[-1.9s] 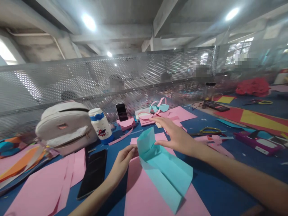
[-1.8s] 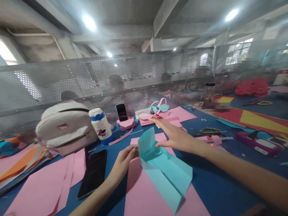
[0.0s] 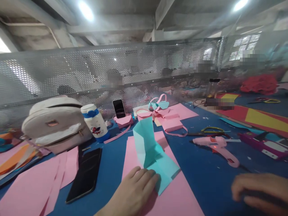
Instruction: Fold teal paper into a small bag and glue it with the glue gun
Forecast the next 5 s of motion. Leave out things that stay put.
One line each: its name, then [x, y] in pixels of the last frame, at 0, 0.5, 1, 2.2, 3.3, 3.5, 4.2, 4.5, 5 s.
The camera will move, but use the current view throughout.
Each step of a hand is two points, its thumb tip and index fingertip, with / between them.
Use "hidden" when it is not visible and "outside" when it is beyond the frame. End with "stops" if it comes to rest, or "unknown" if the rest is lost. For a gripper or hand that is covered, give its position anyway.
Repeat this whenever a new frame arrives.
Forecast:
pink glue gun: [215, 145] [216, 143] hidden [167, 154] [174, 151] [176, 150] [176, 151] [175, 149] [178, 151]
left hand: [150, 185]/[160, 177] [172, 202]/[165, 170] [173, 192]/[164, 169] [164, 188]/[162, 167] stops

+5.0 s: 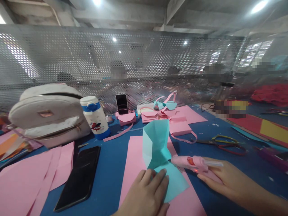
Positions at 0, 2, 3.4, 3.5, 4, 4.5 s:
pink glue gun: [195, 165] [225, 153] stops
left hand: [170, 204]/[168, 177] [168, 203]/[170, 179] [173, 201]/[167, 176] [173, 201]/[167, 175] [170, 195]/[167, 175] [166, 191]/[167, 175]

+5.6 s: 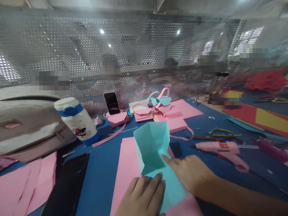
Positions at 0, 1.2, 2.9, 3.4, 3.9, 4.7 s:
folded teal paper: [158, 162] [165, 162] hidden [150, 159] stops
pink glue gun: [224, 150] [224, 150] [222, 150] [180, 181] [166, 181] [168, 176]
left hand: [170, 215]/[164, 182] [166, 209]/[165, 184] unknown
right hand: [177, 169]/[162, 157] [184, 175]/[181, 180] [221, 159]/[214, 155] [185, 190]/[176, 185] [171, 194]/[157, 179] [171, 190]/[159, 170]

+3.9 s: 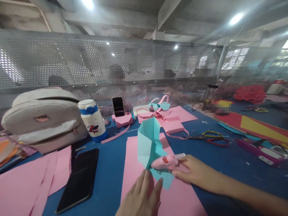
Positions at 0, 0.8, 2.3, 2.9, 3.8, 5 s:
pink glue gun: [167, 163] [169, 159] [175, 173] [189, 150] [211, 142] [204, 155]
left hand: [154, 193]/[159, 179] [153, 193]/[160, 179] [151, 192]/[160, 179] [152, 193]/[160, 179] [149, 191]/[159, 178] [150, 191]/[160, 177]
right hand: [171, 173]/[160, 163] [171, 169]/[161, 158] [178, 171]/[184, 176] [187, 159]/[183, 157] [211, 149]/[210, 148] [204, 160]/[201, 159]

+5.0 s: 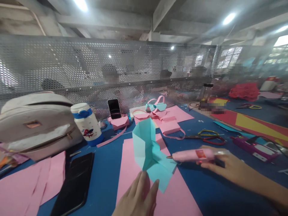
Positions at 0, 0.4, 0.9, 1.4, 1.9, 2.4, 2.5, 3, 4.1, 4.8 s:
pink glue gun: [198, 156] [171, 175] [168, 176] [170, 171] [171, 169] [172, 166] [172, 164] [193, 144] [207, 143] [207, 143]
left hand: [146, 194]/[157, 180] [145, 194]/[156, 181] [147, 194]/[155, 181] [147, 194]/[156, 181] [147, 194]/[156, 180] [148, 194]/[156, 180] [148, 195]/[156, 180] [147, 195]/[156, 180] [147, 194]/[156, 179] [147, 186]/[149, 176]
right hand: [199, 160]/[196, 160] [180, 170]/[173, 169] [177, 169]/[169, 168] [179, 164]/[171, 164] [180, 163]/[172, 162] [180, 162]/[173, 161] [181, 162]/[174, 160] [193, 150]/[192, 151] [220, 158]/[214, 147] [155, 161]/[147, 161]

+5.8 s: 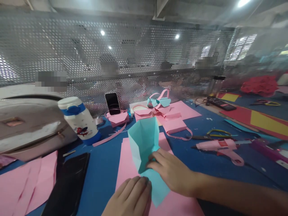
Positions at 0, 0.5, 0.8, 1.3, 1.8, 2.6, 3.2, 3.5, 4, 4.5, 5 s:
right hand: [156, 169]/[146, 169] [156, 170]/[147, 169] [157, 168]/[149, 168] [157, 168]/[151, 168] [158, 166]/[152, 167] [158, 173]/[143, 166] [158, 175]/[142, 169] [158, 177]/[141, 169] [158, 180]/[140, 172] [158, 176]/[142, 167] [159, 173]/[143, 162]

